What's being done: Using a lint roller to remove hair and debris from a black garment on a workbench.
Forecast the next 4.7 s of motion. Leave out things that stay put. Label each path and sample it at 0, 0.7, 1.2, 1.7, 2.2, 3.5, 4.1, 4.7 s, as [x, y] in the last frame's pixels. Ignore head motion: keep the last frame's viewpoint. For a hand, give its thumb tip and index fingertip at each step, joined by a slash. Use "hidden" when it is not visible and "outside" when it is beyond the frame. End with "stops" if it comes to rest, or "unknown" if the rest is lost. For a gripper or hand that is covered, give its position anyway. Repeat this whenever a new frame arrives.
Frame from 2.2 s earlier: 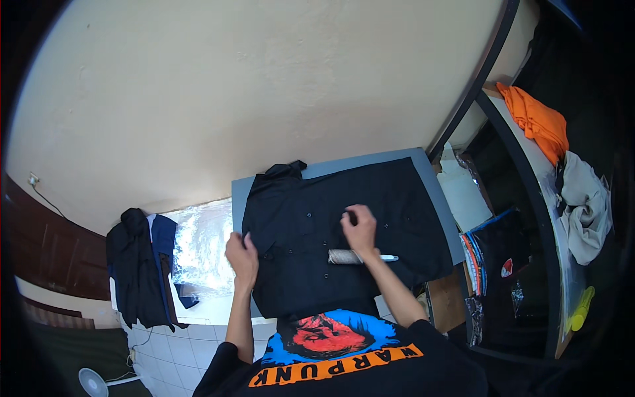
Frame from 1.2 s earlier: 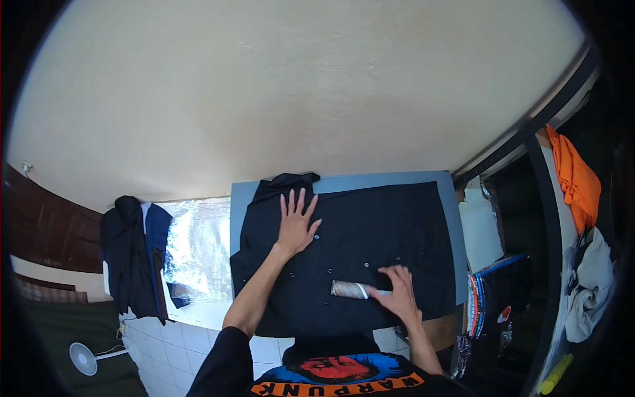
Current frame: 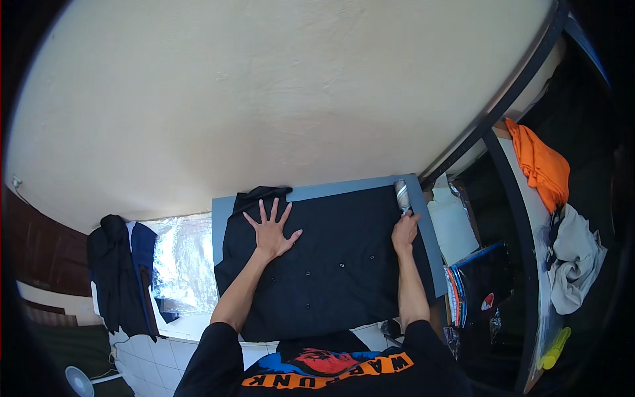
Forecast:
lint roller: [404, 201] [362, 236] [386, 245] [422, 282] [389, 304] [388, 233] [388, 225] [439, 258]
black button-up shirt: [325, 261] [325, 261] [325, 261] [325, 261] [325, 261] [319, 246] [323, 237] [329, 242]
right hand: [402, 215]/[405, 214] [368, 253]/[372, 246] [385, 264]/[387, 266] [417, 293]/[421, 291] [392, 317]/[391, 318] [393, 242]/[395, 239] [391, 234]/[394, 230] [416, 271]/[426, 271]

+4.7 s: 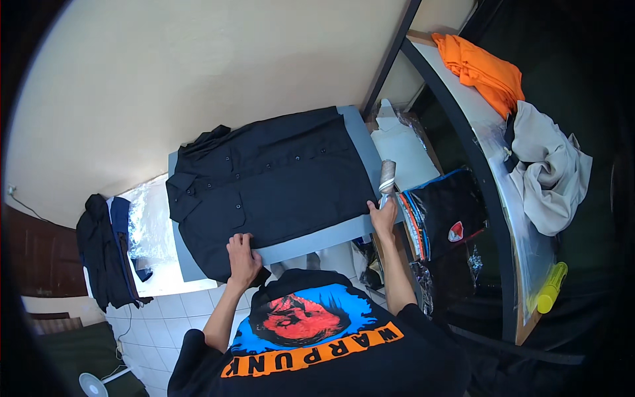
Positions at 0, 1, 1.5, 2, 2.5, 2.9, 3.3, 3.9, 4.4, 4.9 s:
lint roller: [387, 184] [388, 183] [388, 189] [287, 240] [384, 224] [265, 229] [207, 230] [205, 244] [215, 277] [298, 210]
left hand: [253, 253]/[252, 239] [251, 261]/[255, 252] [271, 251]/[255, 251] [285, 245]/[268, 216] [290, 243]/[269, 214] [189, 223]/[178, 216] [193, 222]/[189, 223] [189, 222]/[186, 222] [182, 224]/[177, 217] [228, 221]/[208, 203]
right hand: [369, 202]/[380, 202] [374, 208]/[385, 204] [376, 218]/[387, 212] [297, 254]/[301, 253] [381, 235]/[383, 239] [284, 231]/[281, 221] [218, 230]/[215, 222] [221, 242]/[215, 236] [232, 273]/[227, 266] [301, 226]/[307, 227]

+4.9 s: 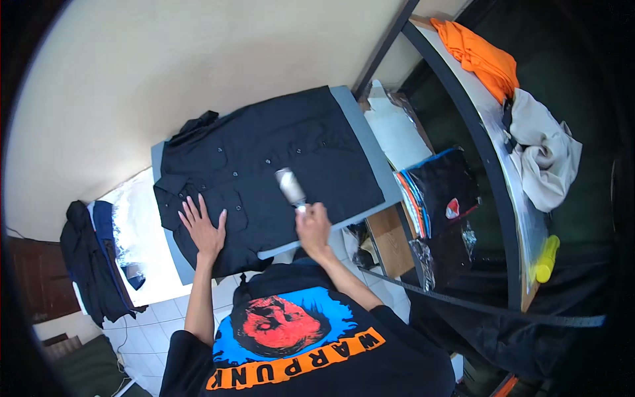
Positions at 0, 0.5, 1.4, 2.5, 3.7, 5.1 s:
lint roller: [295, 195] [357, 182] [310, 220] [386, 178] [396, 176] [387, 189]
black button-up shirt: [270, 176] [270, 176] [270, 176] [266, 174] [284, 167] [277, 169]
left hand: [221, 213]/[198, 195] [244, 219]/[215, 199] unknown
right hand: [300, 211]/[306, 212] [355, 200]/[358, 204] [324, 235]/[328, 235] [371, 197]/[377, 200] [374, 197]/[384, 199] [369, 208]/[379, 212]

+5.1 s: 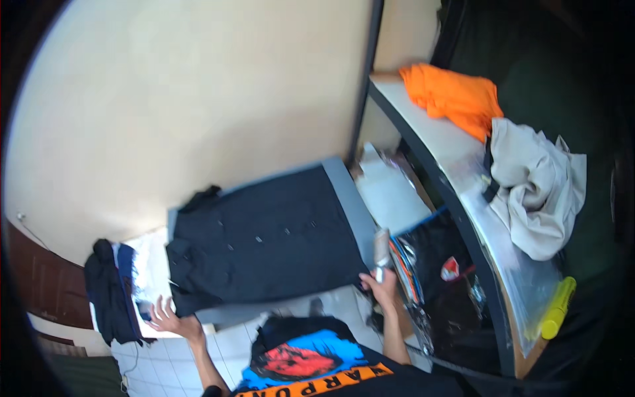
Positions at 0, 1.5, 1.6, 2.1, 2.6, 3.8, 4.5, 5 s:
lint roller: [381, 255] [398, 119] [358, 135] [316, 215] [336, 237] [204, 186] [213, 212] [214, 243]
black button-up shirt: [270, 239] [218, 277] [244, 268] [265, 265] [269, 275] stops
left hand: [182, 302]/[170, 299] [99, 195]/[79, 195] [141, 199]/[123, 198] [232, 253]/[207, 237] [238, 272]/[211, 259] [215, 246]/[189, 245] [213, 254]/[182, 254] [222, 255]/[189, 249]
right hand: [362, 275]/[373, 278] [354, 152]/[377, 159] [333, 165]/[349, 168] [322, 228]/[327, 224] [341, 248]/[347, 245] [204, 200]/[210, 192] [225, 225]/[225, 216] [228, 251]/[226, 241]

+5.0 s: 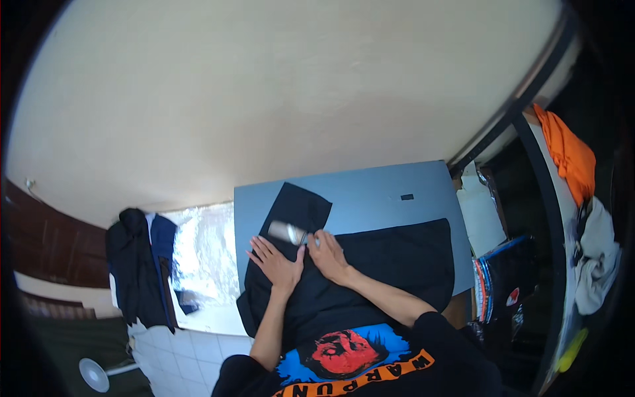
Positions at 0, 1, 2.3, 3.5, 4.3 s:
lint roller: [296, 235] [314, 196] [414, 232] [407, 181] [421, 212]
black button-up shirt: [349, 278] [349, 278] [349, 257] [355, 241] [361, 229]
left hand: [301, 248]/[259, 238] [288, 250]/[254, 244] [304, 251]/[280, 233] [294, 195]/[273, 180] [310, 237]/[292, 217]
right hand: [314, 246]/[312, 235] [320, 213]/[323, 210] [415, 246]/[422, 240] [410, 193]/[414, 186] [424, 227]/[430, 222]

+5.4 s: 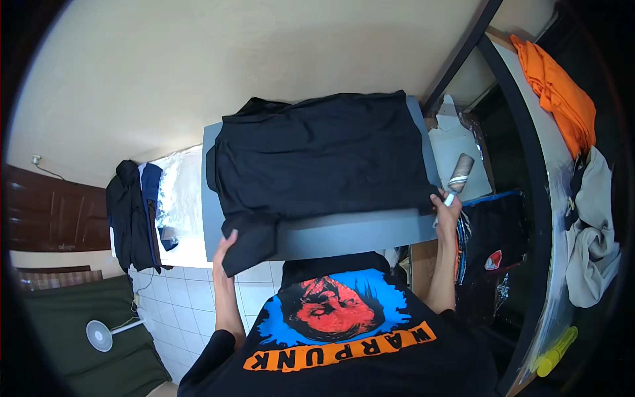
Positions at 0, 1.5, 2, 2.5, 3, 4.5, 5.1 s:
lint roller: [457, 181] [330, 191] [293, 199] [303, 215] [282, 210] [265, 205] [268, 221]
black button-up shirt: [322, 161] [314, 149] [303, 157] stops
left hand: [239, 237]/[241, 233] [271, 248]/[259, 240] [273, 253]/[261, 249] [281, 250]/[274, 251] [248, 203]/[241, 182] [247, 190]/[247, 170] [248, 188]/[250, 171]
right hand: [429, 198]/[436, 194] [323, 211]/[333, 208] [282, 228]/[300, 219] [307, 240]/[313, 232] [295, 224]/[296, 211] [285, 208]/[274, 198] [284, 223]/[276, 215]

